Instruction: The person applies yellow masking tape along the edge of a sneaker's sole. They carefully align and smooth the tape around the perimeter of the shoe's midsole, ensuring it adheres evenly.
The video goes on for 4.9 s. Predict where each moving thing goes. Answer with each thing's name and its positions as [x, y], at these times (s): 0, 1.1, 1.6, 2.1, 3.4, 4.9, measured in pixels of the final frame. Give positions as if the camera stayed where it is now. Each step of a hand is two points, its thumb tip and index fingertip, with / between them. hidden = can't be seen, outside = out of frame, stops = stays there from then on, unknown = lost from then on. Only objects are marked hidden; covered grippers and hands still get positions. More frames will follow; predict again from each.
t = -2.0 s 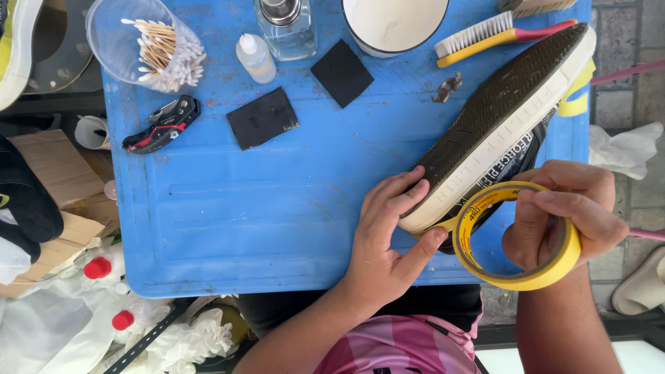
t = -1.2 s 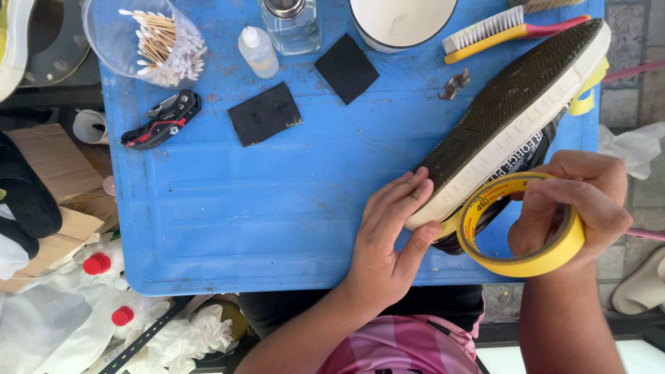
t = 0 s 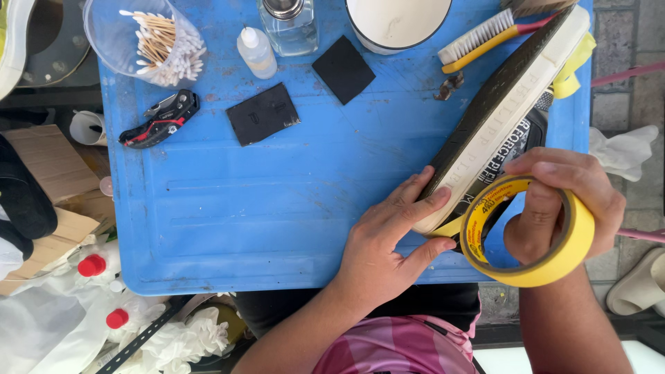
black sneaker with white midsole: [504, 129] [501, 127] [503, 131] [514, 128] [518, 131] [527, 133]
yellow masking tape roll: [527, 231] [514, 206] [515, 207] [522, 223] [544, 211] [552, 202]
left hand: [453, 248]/[445, 192] [455, 224]/[444, 192] [450, 216]/[443, 204] [464, 217]/[451, 204] [457, 221]/[451, 206] [479, 211]/[472, 194]
right hand: [547, 183]/[560, 171] [535, 162]/[549, 158] [528, 168]/[552, 159] [505, 184]/[563, 160] [549, 170]/[601, 172] [563, 164]/[658, 176]

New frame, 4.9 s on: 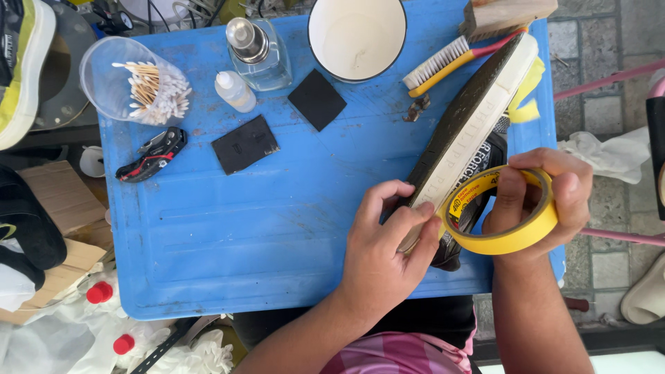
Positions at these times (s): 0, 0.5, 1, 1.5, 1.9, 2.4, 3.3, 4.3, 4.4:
black sneaker with white midsole: [471, 149] [486, 167] [462, 148] [464, 151] [458, 173] [468, 172] [480, 154] [455, 180] [451, 205]
yellow masking tape roll: [501, 210] [510, 213] [509, 179] [511, 178] [507, 200] [505, 207] [500, 221] [471, 227] [456, 261]
left hand: [438, 222]/[428, 206] [443, 233]/[429, 227] outside outside [116, 102]/[104, 94] [459, 271]/[423, 180] [439, 229]/[430, 177] [414, 235]/[419, 166] [399, 257]/[418, 187]
right hand: [512, 174]/[577, 182] [494, 181]/[563, 157] [489, 168]/[530, 141] [494, 170]/[530, 143] [488, 177]/[536, 155] [496, 173]/[539, 155] [514, 181]/[553, 185] [452, 201]/[467, 190] [438, 228]/[456, 217]

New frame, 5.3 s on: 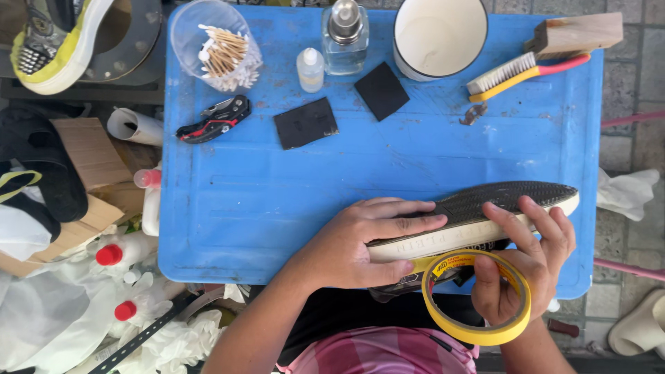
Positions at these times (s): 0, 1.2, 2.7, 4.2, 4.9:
black sneaker with white midsole: [470, 229] [485, 230] [482, 229] [483, 233] [488, 230]
yellow masking tape roll: [477, 297] [505, 299] [510, 303] [524, 300] [525, 297]
left hand: [407, 268]/[441, 222] [439, 278]/[450, 218] [441, 256]/[441, 215] [442, 256]/[443, 216] [475, 252]/[475, 212]
right hand: [483, 251]/[502, 249] [531, 259]/[549, 260] [519, 258]/[535, 262] [550, 264]/[568, 265] [553, 264]/[568, 266]

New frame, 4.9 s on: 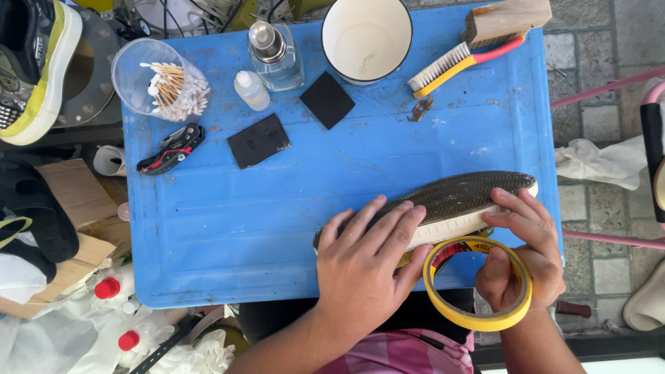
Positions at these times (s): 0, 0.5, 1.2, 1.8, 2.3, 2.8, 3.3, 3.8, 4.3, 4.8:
yellow masking tape roll: [477, 284] [505, 277] [502, 275] [491, 281] [490, 286] [491, 280] [490, 277] [468, 253] [445, 238] [431, 275]
left hand: [425, 244]/[417, 206] [420, 244]/[414, 209] [419, 244]/[412, 210] [439, 246]/[436, 206] [439, 242]/[433, 204] [437, 240]/[431, 204] [443, 239]/[434, 202] [458, 276]/[448, 257] [423, 231]/[430, 213] [418, 238]/[424, 220]
right hand: [498, 247]/[516, 247] [534, 247]/[550, 249] [535, 249]/[556, 264] [509, 249]/[559, 277] [496, 243]/[533, 247] [500, 240]/[533, 249] [499, 234]/[528, 241] [476, 241]/[521, 217] [454, 236]/[484, 217] [450, 236]/[475, 238]

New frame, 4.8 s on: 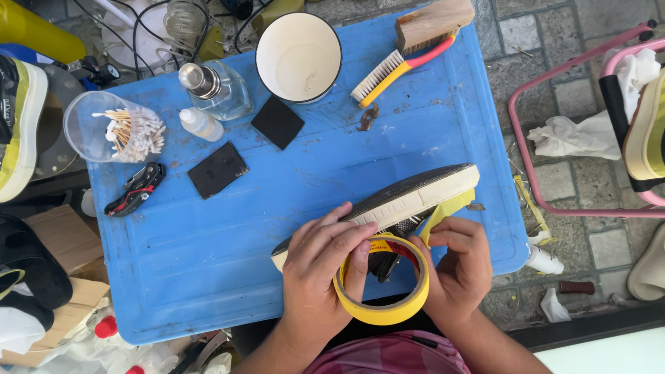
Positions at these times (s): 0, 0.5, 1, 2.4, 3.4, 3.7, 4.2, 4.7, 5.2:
yellow masking tape roll: [381, 279] [382, 279] [382, 281] [375, 282] [364, 275] stops
left hand: [367, 244]/[370, 225] [366, 244]/[371, 226] [363, 245]/[370, 225] [358, 246]/[367, 227] [347, 243]/[358, 229] stops
right hand: [410, 236]/[432, 235] [404, 243]/[425, 233] [410, 235]/[424, 232] [388, 244]/[415, 223] [388, 227]/[407, 222] [395, 228]/[411, 227] [391, 236]/[410, 228] stops

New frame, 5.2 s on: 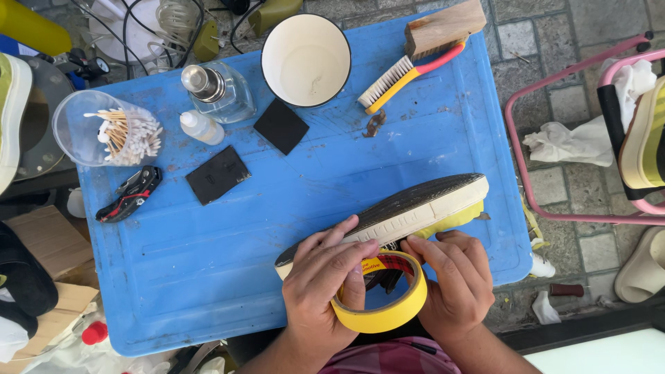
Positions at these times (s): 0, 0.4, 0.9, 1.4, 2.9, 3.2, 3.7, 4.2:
black sneaker with white midsole: [386, 223] [386, 221] [386, 225] [384, 225] [373, 233] stops
yellow masking tape roll: [378, 291] [372, 283] [372, 291] [375, 290] [435, 300] [442, 297] [455, 298] [459, 294]
left hand: [362, 258]/[371, 243] [358, 255]/[367, 238] [354, 258]/[368, 239] [358, 259]/[371, 240] [364, 259]/[360, 228] [364, 259]/[360, 227] [376, 261]/[360, 226] [377, 257]/[359, 220]
right hand: [399, 248]/[417, 237] [399, 260]/[411, 233] [395, 271]/[411, 239] [390, 280]/[420, 248] [439, 249]/[448, 241] [452, 249]/[459, 236] [419, 261]/[476, 254] [426, 251]/[472, 247]

